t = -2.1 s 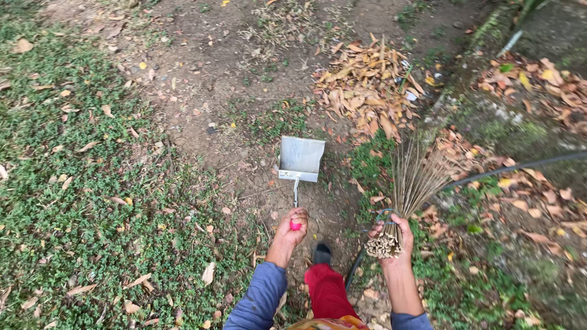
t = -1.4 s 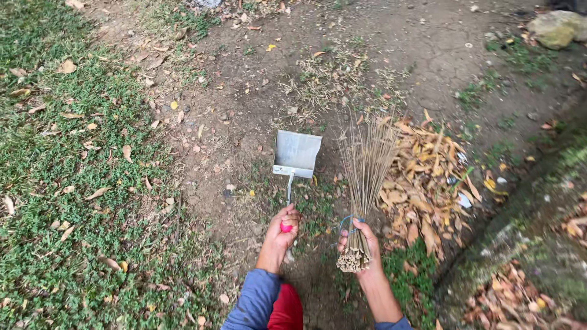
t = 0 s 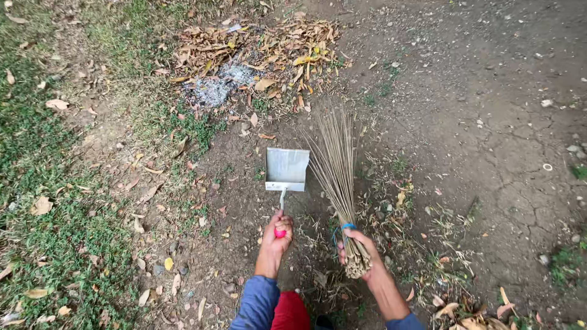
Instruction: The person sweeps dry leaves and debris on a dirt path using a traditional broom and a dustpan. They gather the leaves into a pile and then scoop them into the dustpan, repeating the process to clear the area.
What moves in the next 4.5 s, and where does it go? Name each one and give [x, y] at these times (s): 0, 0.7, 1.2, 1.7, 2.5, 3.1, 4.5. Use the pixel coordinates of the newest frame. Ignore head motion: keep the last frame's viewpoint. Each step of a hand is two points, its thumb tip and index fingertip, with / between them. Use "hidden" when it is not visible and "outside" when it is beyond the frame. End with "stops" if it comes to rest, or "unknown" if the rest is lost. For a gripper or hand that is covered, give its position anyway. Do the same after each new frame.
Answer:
metal dustpan with pink-tipped handle: [286, 173] [276, 88] [271, 58] [251, 50] [241, 56] [240, 56] [276, 31]
stick broom with blue tie: [342, 197] [375, 113] [319, 72] [319, 63] [289, 46] [287, 35] [306, 21]
left hand: [279, 211]/[280, 215] [270, 110]/[269, 112] [266, 78]/[268, 77] [253, 62]/[253, 62] [253, 67]/[251, 66] [250, 65]/[250, 63] [270, 33]/[272, 35]
right hand: [348, 230]/[345, 234] [351, 129]/[354, 132] [318, 84]/[318, 91] [305, 68]/[303, 72] [279, 51]/[277, 56] [273, 40]/[275, 46] [316, 31]/[317, 37]

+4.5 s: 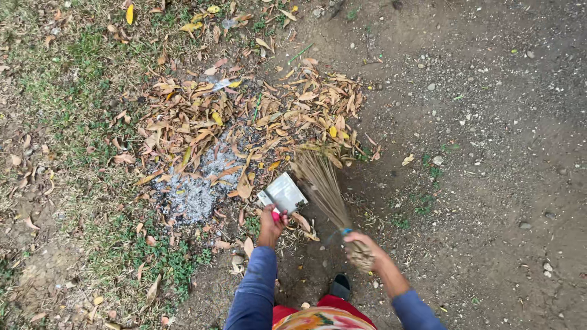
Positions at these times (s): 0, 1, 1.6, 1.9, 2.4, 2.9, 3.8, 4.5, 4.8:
metal dustpan with pink-tipped handle: [282, 196] [290, 191] [290, 191] [290, 191] [290, 191] [292, 189] [289, 188] [289, 183] [287, 174]
stick broom with blue tie: [332, 207] [336, 182] [376, 170] [330, 190] [345, 188] [386, 182] [374, 168] [320, 156] [335, 148]
left hand: [273, 202]/[276, 201] [297, 194]/[292, 194] [296, 194]/[292, 195] [298, 194]/[295, 194] [299, 193]/[295, 194] [298, 191]/[294, 192] [312, 186]/[305, 187] [294, 162]/[289, 162] [304, 150]/[296, 149]
right hand: [349, 238]/[349, 243] [337, 214]/[338, 211] [381, 209]/[380, 186] [337, 220]/[335, 209] [347, 225]/[351, 206] [403, 219]/[403, 195] [396, 210]/[395, 179] [333, 184]/[331, 182] [369, 175]/[361, 170]

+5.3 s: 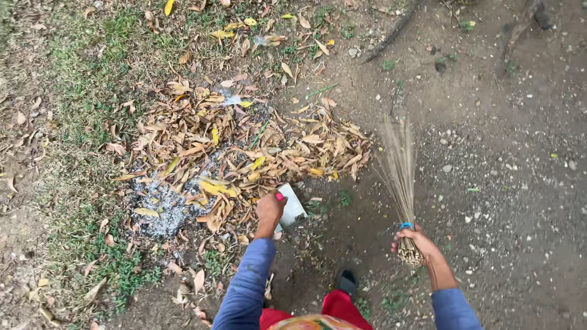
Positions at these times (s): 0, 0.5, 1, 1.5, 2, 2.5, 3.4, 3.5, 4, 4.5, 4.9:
metal dustpan with pink-tipped handle: [286, 207] [304, 212] [303, 211] [302, 208] [301, 206] [295, 210] [250, 224] [251, 221] [302, 198] [365, 155] [357, 159]
stick broom with blue tie: [404, 194] [369, 187] [342, 195] [397, 164] [349, 183] [353, 193] [295, 205] [295, 202] [385, 156] [472, 133] [410, 141]
left hand: [287, 200]/[278, 196] [306, 207]/[299, 206] [304, 203]/[297, 201] [303, 196]/[296, 194] [303, 193]/[296, 191] [291, 200]/[285, 198] [255, 197]/[250, 196] [257, 195]/[251, 194] [305, 159]/[294, 158] [357, 149]/[349, 149] [351, 153]/[344, 156]
right hand: [397, 231]/[399, 227] [363, 219]/[369, 222] [381, 226]/[369, 219] [390, 188]/[394, 193] [389, 213]/[380, 203] [345, 217]/[348, 220] [303, 224]/[305, 230] [306, 225]/[307, 231] [405, 188]/[399, 177] [453, 150]/[458, 153] [421, 160]/[418, 159]

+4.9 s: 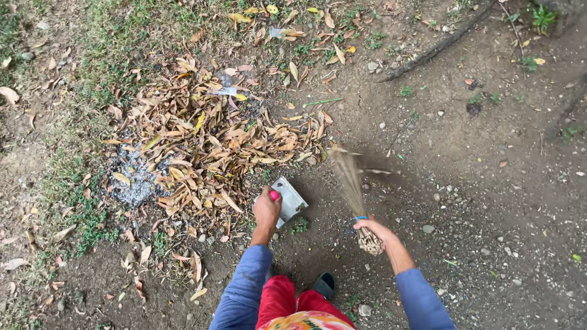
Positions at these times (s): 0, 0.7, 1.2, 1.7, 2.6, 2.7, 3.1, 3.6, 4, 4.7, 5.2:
metal dustpan with pink-tipped handle: [284, 202] [232, 196] [161, 212] [158, 212] [143, 220] [143, 223] [140, 222] [138, 228] [146, 222] [161, 227] [163, 222]
stick broom with blue tie: [355, 199] [324, 177] [262, 181] [268, 152] [219, 213] [215, 222] [217, 193] [236, 151] [219, 190] [224, 189] [207, 212]
left hand: [280, 195]/[272, 194] [224, 187]/[218, 185] [161, 195]/[154, 195] [161, 200]/[152, 197] [163, 184]/[160, 189] [150, 183]/[165, 196] [141, 209]/[146, 206] [134, 211]/[136, 208] [149, 198]/[151, 195] [174, 207]/[176, 207] [178, 209]/[178, 207]
right hand: [355, 225]/[356, 221] [315, 202]/[319, 206] [287, 208]/[288, 188] [267, 181]/[272, 181] [243, 234]/[245, 214] [243, 240]/[243, 219] [254, 204]/[244, 184] [245, 179]/[250, 178] [255, 199]/[247, 181] [244, 210]/[244, 204] [245, 226]/[235, 203]

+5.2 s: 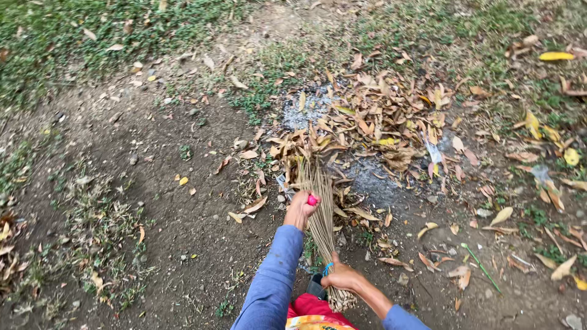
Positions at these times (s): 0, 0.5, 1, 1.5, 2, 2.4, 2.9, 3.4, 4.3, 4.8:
metal dustpan with pink-tipped handle: [293, 185] [250, 187] [132, 216] outside outside outside outside outside outside outside
stick broom with blue tie: [322, 231] [287, 229] [179, 257] [62, 285] outside outside outside outside outside outside
left hand: [310, 192]/[312, 192] [270, 196]/[270, 196] [160, 219]/[159, 220] [23, 272]/[21, 274] outside outside outside outside outside outside
right hand: [327, 285]/[341, 252] [293, 293]/[309, 253] [195, 315]/[209, 265] [108, 317]/[105, 273] [22, 303]/[11, 273] outside outside outside outside outside

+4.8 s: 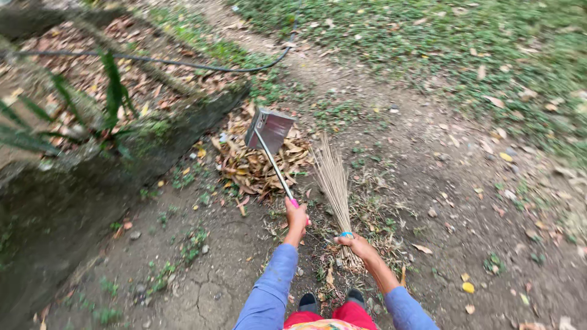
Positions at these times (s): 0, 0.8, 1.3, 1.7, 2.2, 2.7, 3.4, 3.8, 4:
metal dustpan with pink-tipped handle: [269, 134] [524, 234] outside outside outside outside outside outside outside
stick broom with blue tie: [338, 204] outside outside outside outside outside outside outside outside
left hand: [305, 204]/[287, 194] [492, 297]/[487, 286] outside outside outside outside outside outside outside
right hand: [336, 240]/[336, 242] outside outside outside outside outside outside outside outside

